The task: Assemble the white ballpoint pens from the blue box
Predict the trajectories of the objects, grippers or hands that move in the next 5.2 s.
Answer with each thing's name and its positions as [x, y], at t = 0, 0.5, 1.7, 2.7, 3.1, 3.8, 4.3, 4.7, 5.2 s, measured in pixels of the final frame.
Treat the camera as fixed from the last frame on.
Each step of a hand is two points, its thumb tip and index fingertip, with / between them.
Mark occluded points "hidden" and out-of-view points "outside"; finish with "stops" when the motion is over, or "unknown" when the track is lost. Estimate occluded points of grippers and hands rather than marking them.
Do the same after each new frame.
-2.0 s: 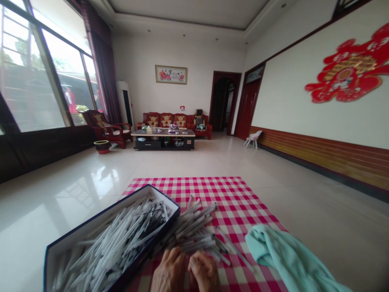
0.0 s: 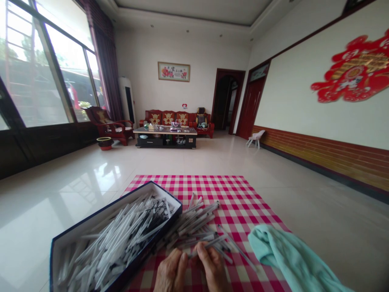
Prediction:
white ballpoint pen: [207, 245] [207, 245] [208, 245] [210, 244] [210, 244] [210, 244] [215, 243] [221, 242] [212, 242]
left hand: [186, 256]/[187, 269] [186, 256]/[188, 265] [186, 257]/[188, 262] [168, 243]/[169, 240] [147, 234]/[148, 226] [189, 254]/[192, 256] [179, 248]/[181, 256] [145, 234]/[146, 238] [122, 233]/[125, 234]
right hand: [200, 244]/[197, 254] [200, 244]/[197, 254] [200, 244]/[197, 252] [202, 241]/[198, 248] [202, 242]/[197, 248] [202, 243]/[199, 256] [209, 240]/[206, 241] [216, 237]/[213, 236] [204, 240]/[200, 243]

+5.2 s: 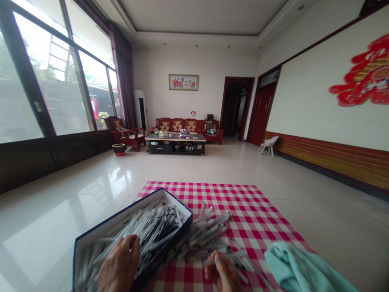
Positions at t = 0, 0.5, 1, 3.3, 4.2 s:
white ballpoint pen: [225, 257] [216, 253] [202, 262] hidden hidden
left hand: [136, 239]/[138, 240] [186, 255]/[189, 247] [187, 250]/[187, 247] [183, 244]/[186, 244] [196, 260]/[202, 270]
right hand: [217, 254]/[213, 257] [206, 266]/[200, 276] [220, 261]/[208, 255] [217, 257]/[205, 253] unknown

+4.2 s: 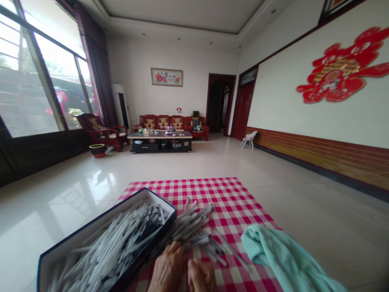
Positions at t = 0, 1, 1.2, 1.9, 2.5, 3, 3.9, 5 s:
left hand: [178, 253]/[185, 261] [185, 261]/[185, 254] [181, 263]/[182, 259] [180, 265]/[182, 276] [178, 259]/[180, 272] [178, 260]/[182, 267] [177, 260]/[181, 272] [182, 263]/[183, 263]

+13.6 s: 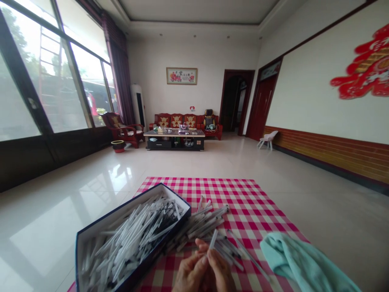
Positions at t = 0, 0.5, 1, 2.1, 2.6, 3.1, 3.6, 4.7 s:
pile of white pens: [204, 226] [204, 226] [204, 226] [203, 227] [205, 239] [205, 246] [206, 246] [205, 249]
left hand: [210, 256]/[215, 266] [160, 206]/[159, 203] [183, 242]/[189, 239] [181, 253]/[184, 240] [185, 257]/[185, 241] [182, 266]/[182, 248] unknown
right hand: [211, 251]/[201, 247] [209, 249]/[201, 243] [210, 249]/[201, 249] [197, 213]/[194, 215] [195, 226]/[193, 231] [213, 228]/[209, 218] [229, 223]/[226, 217] [217, 266]/[210, 261]

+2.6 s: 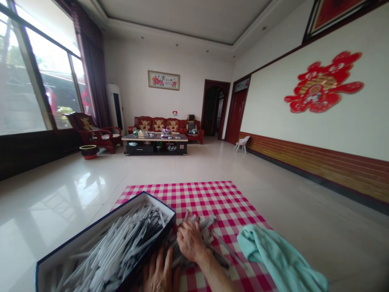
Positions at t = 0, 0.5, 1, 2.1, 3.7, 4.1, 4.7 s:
pile of white pens: [190, 243] [190, 249] [191, 250] [190, 252] hidden [190, 245] [189, 251]
left hand: [171, 265]/[171, 248] [168, 274]/[168, 256] unknown
right hand: [180, 231]/[178, 237] [197, 231]/[194, 221] [211, 223]/[209, 218] [202, 266]/[196, 263] unknown

